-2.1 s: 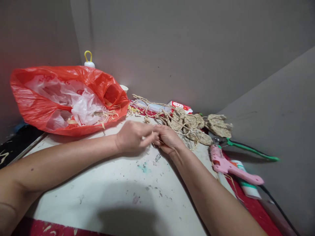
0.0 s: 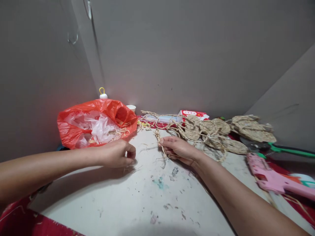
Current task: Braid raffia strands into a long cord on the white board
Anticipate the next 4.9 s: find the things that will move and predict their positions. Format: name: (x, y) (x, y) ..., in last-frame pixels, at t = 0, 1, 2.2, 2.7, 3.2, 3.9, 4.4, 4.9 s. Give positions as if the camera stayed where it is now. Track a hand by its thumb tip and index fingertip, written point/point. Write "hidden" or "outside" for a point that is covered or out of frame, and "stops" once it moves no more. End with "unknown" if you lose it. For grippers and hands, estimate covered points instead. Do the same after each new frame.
thin looped raffia strand: (128, 168) (135, 170) (144, 206) stops
curled pale raffia strip: hidden outside outside (113, 197) (137, 169) (154, 156) (163, 148) (154, 123)
left hand: (132, 162)/(131, 163) (133, 175)/(131, 179) (114, 202)/(101, 201) outside (145, 163)/(142, 162) (164, 145)/(166, 150) (165, 145)/(161, 148) (157, 121)/(149, 127)

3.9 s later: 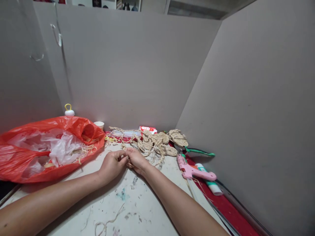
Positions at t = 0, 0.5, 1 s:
curled pale raffia strip: (116, 169) (123, 162) (115, 141)
left hand: (127, 159)/(129, 163) (127, 159)/(124, 162) (119, 139)/(113, 144)

